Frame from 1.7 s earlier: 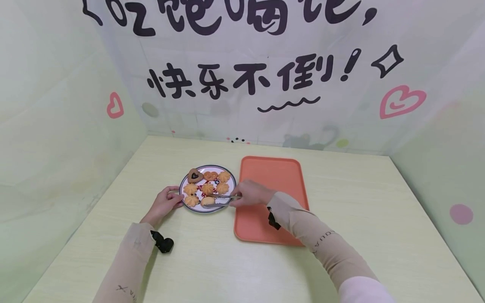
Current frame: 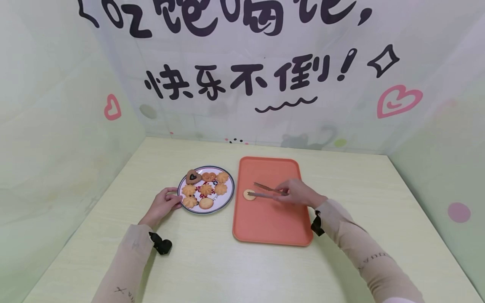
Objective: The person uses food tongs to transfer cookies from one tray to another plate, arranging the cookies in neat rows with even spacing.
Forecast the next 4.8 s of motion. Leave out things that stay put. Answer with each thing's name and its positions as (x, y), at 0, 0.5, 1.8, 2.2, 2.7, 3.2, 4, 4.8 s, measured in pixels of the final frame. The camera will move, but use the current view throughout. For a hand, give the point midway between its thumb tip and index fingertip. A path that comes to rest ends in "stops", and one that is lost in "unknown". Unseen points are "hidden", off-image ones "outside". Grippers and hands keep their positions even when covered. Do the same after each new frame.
metal food tongs: (272, 193) (270, 196) (261, 190) (246, 194) (241, 199) stops
round pale yellow cookie: (249, 194) (249, 194) (241, 186) (226, 193) (221, 199) stops
right hand: (274, 198) (272, 202) (266, 193) (252, 200) (245, 203) stops

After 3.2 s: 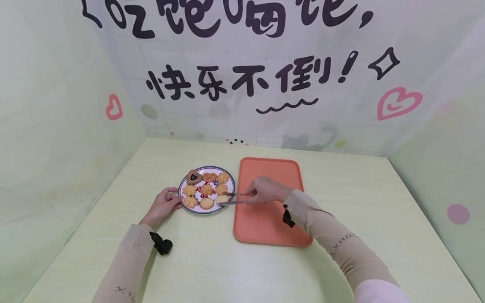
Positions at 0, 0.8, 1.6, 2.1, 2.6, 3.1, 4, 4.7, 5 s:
metal food tongs: (242, 199) (242, 197) (241, 197) (241, 197) (245, 193) (270, 174) (323, 178) (327, 193) (325, 194)
right hand: (246, 204) (246, 203) (246, 202) (246, 202) (249, 197) (275, 179) (325, 182) (329, 190) (327, 192)

